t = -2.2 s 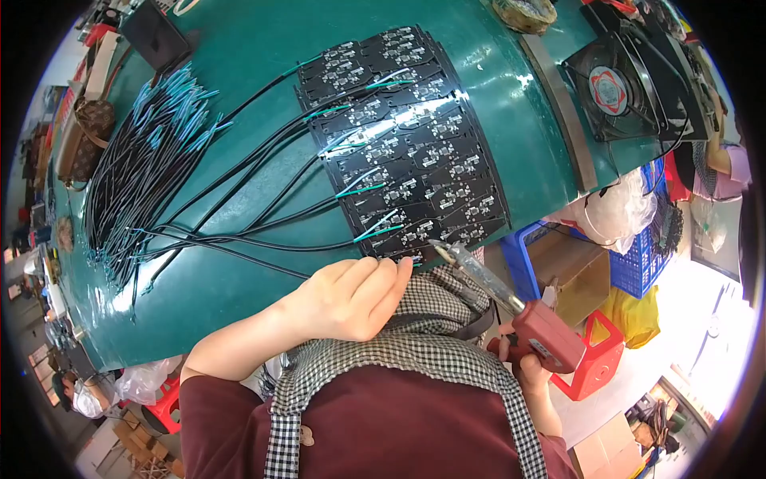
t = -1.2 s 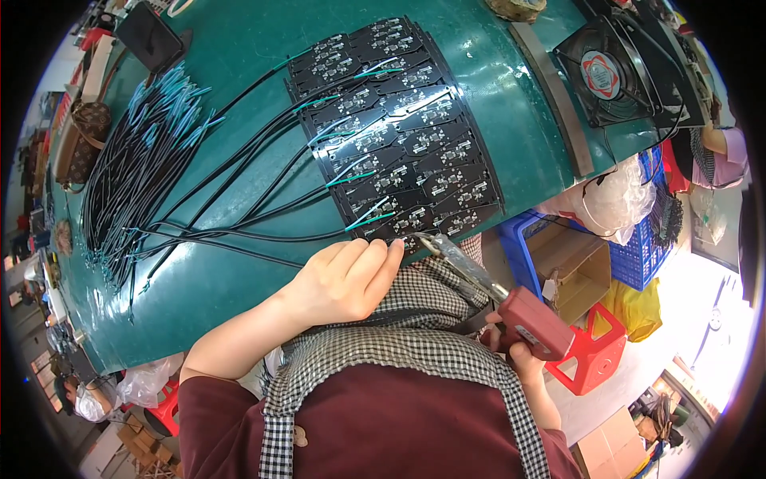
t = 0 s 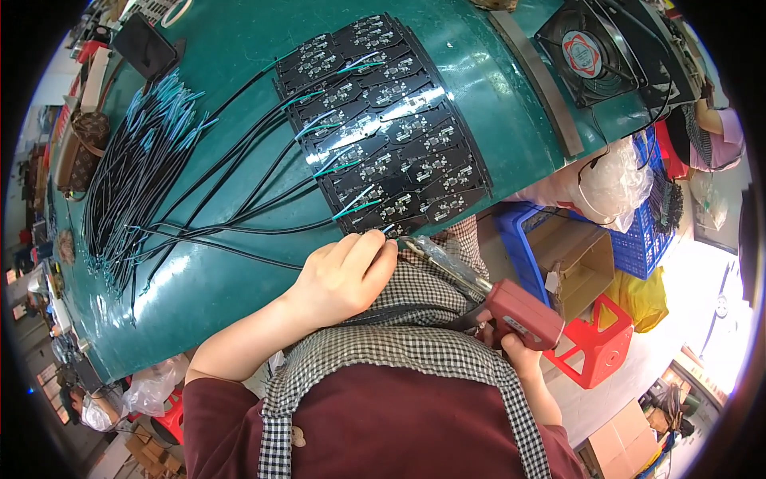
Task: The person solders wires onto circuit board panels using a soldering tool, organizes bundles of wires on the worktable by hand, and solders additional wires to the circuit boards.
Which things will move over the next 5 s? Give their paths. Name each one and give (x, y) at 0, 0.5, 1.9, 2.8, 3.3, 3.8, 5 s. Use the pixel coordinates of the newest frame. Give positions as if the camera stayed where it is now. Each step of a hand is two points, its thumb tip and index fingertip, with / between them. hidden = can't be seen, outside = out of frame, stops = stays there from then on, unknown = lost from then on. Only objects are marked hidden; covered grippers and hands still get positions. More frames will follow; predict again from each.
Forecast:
red soldering gun: (519, 314) (518, 316) (586, 219) (571, 180) (561, 180) (552, 190) (551, 208)
black cable with blue-green leads: (257, 257) (258, 258) (280, 254) stops
black cable with blue-green leads: hidden hidden (150, 210) (232, 141) (242, 149) (247, 152) (246, 155)
left hand: (377, 258)/(389, 244) (378, 258)/(390, 244) (194, 151)/(191, 142) (380, 113)/(389, 91) (374, 126)/(387, 98) (377, 133)/(390, 105) (382, 139)/(393, 120)
right hand: (499, 343)/(496, 292) (494, 346)/(494, 291) (586, 240)/(562, 202) (564, 202)/(539, 165) (553, 198)/(527, 169) (539, 218)/(518, 180) (543, 231)/(516, 204)

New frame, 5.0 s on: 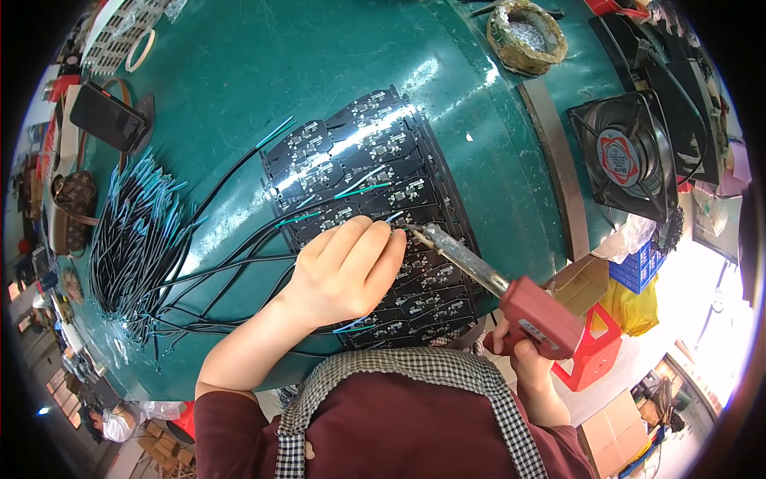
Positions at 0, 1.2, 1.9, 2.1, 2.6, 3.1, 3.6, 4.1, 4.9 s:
red soldering gun: (535, 316) (551, 312) (558, 324) (558, 322) (551, 329) (533, 336) (524, 336) (531, 339) (519, 350)
black cable with blue-green leads: (245, 261) (268, 252) stops
black cable with blue-green leads: (220, 186) (220, 186) (274, 128) (273, 118) (242, 282) (251, 283) stops
left hand: (380, 251)/(391, 235) (184, 237)/(176, 230) (248, 150)/(259, 132) (240, 147)/(257, 121) (358, 278)/(372, 258) (375, 280)/(399, 253) (376, 279)/(398, 256) (375, 278)/(396, 257) (383, 283)/(403, 269)
right hand: (519, 350)/(506, 297) (538, 341)/(531, 291) (539, 354)/(539, 298) (541, 353)/(540, 296) (534, 361)/(527, 301) (515, 369)/(510, 304) (489, 361)/(501, 311) (509, 371)/(510, 306) (477, 364)/(498, 326)

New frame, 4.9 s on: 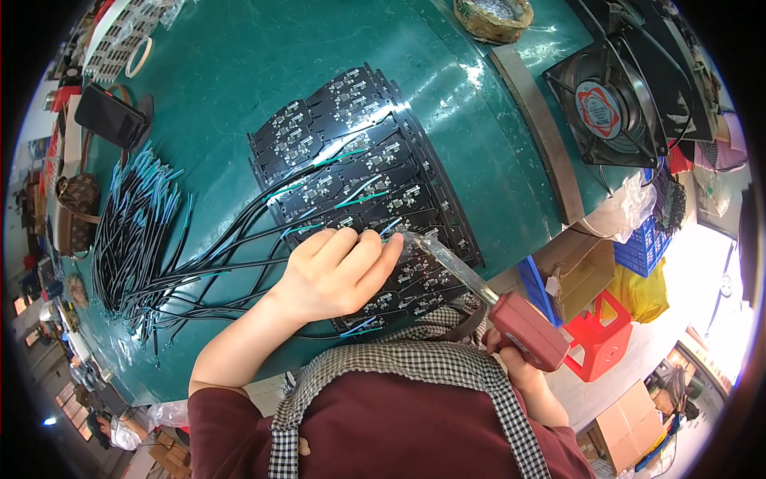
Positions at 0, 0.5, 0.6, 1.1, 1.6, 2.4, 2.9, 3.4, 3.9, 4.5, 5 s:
red soldering gun: (523, 328) (560, 306) (558, 302) (558, 310) (552, 334) (529, 343) (536, 343) (533, 336) (528, 339) (557, 328) (548, 331)
black cable with blue-green leads: (245, 265) (270, 249) stops
black cable with blue-green leads: hidden (158, 294) (158, 294) (202, 275) (251, 321) (269, 307) (267, 305) (265, 302) (266, 301) (276, 291) (276, 291)
black cable with blue-green leads: hidden hidden hidden hidden hidden hidden hidden hidden hidden (172, 287) (189, 270)
left hand: (371, 257)/(390, 239) (340, 258)/(356, 233) (261, 260)/(264, 246) (205, 281)/(202, 270) (380, 286)/(392, 267) (383, 293)/(405, 269) (383, 291)/(408, 268) (394, 277)/(403, 263) (397, 279)/(407, 261) (342, 278)/(353, 260) (213, 272)/(211, 265)
right hand: (480, 347)/(499, 304) (542, 333)/(530, 287) (544, 329)/(530, 284) (539, 340)/(533, 291) (535, 366)/(534, 304) (510, 371)/(503, 318) (517, 372)/(510, 313) (512, 363)/(504, 311) (499, 364)/(505, 314) (538, 360)/(527, 309) (532, 362)/(527, 306)

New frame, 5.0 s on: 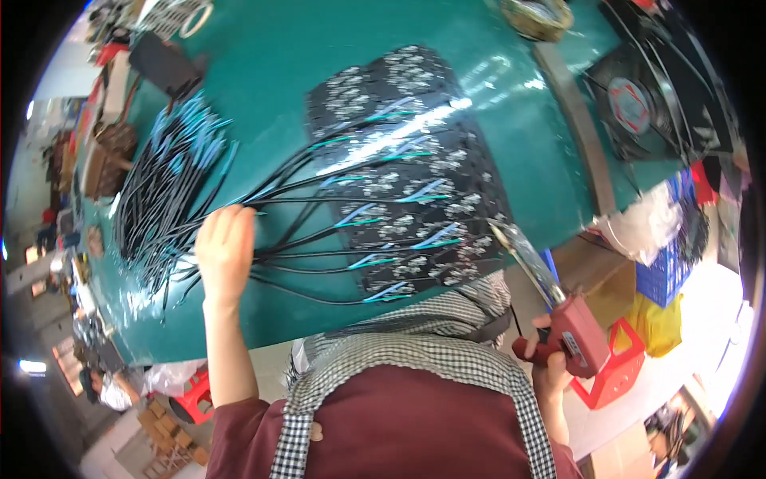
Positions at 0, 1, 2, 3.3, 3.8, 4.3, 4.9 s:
red soldering gun: (576, 333) (548, 357) (546, 361) (597, 347) (607, 328) (616, 332) (620, 332)
black circuit board panel: (405, 177) (405, 177) (405, 177) (412, 203) (284, 27) hidden (389, 170)
black cable with blue-green leads: (221, 213) (320, 269) (317, 278) (323, 280) hidden hidden hidden
black cable with blue-green leads: hidden hidden hidden hidden hidden (154, 293) (183, 234)
left hand: (245, 222)/(244, 214) (428, 284)/(453, 264) (433, 290)/(455, 276) (445, 184)/(475, 174) unknown
right hand: (558, 361)/(556, 307) (523, 381)/(530, 331) (528, 385)/(525, 335) (586, 365)/(583, 327) (596, 343)/(592, 309) (605, 345)/(612, 311) (602, 346)/(603, 306)

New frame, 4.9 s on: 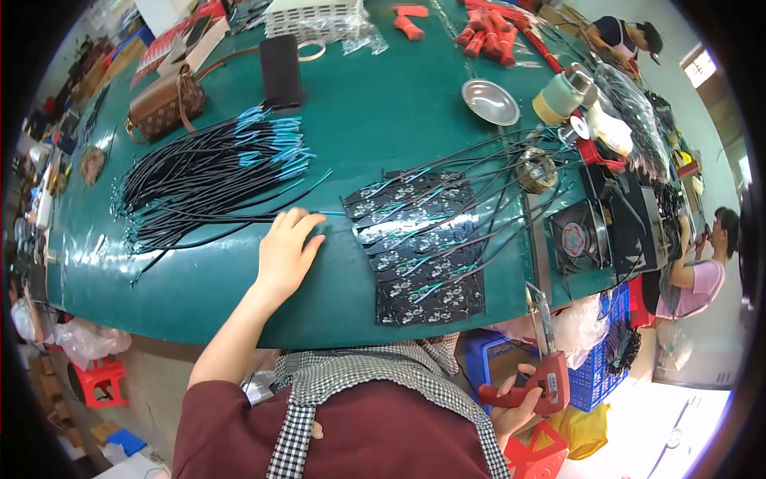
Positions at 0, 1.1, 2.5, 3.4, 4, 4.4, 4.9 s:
red soldering gun: (552, 381) (476, 235) (483, 258) (477, 276) (495, 257) (523, 246) (506, 251)
black cable with blue-green leads: (233, 218) (263, 218) (262, 220) (264, 219) (266, 218) (256, 218) (268, 215)
black cable with blue-green leads: (245, 225) (245, 225) (245, 225) (245, 225) (245, 225) (257, 219) (262, 228)
left hand: (319, 238)/(321, 220) (353, 232)/(361, 211) (357, 230)/(362, 216) unknown
right hand: (539, 388)/(538, 367) (469, 247)/(459, 238) (469, 276)/(463, 262) (452, 300)/(459, 272) (480, 271)/(479, 255) (511, 257)/(514, 241) (497, 264)/(485, 254)

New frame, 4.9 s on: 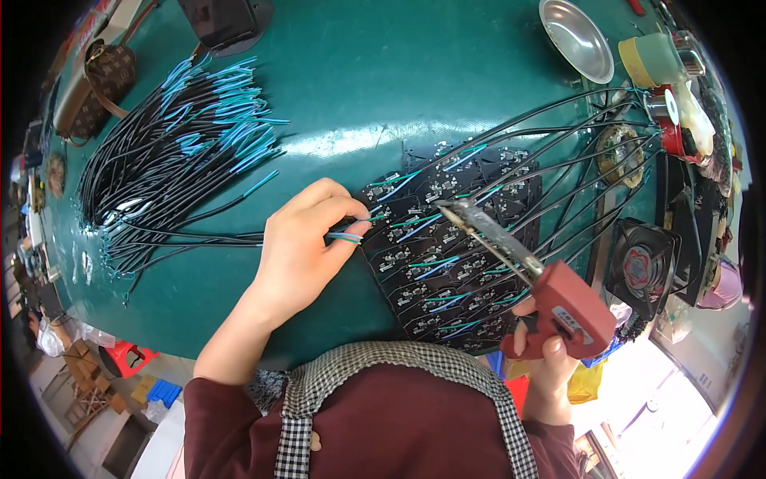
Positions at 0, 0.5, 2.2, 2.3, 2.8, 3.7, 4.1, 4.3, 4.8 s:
red soldering gun: (570, 308) (530, 319) (521, 314) (520, 313) (526, 318) (531, 318) (553, 321) stops
left hand: (361, 227)/(359, 216) (371, 231)/(362, 226) (369, 238)/(361, 229) (370, 240)/(362, 229) unknown
right hand: (556, 344)/(541, 283) (503, 359)/(503, 298) (490, 353)/(499, 294) (490, 350)/(495, 296) (499, 360)/(500, 294) (505, 355)/(503, 295) (534, 356)/(527, 293) stops

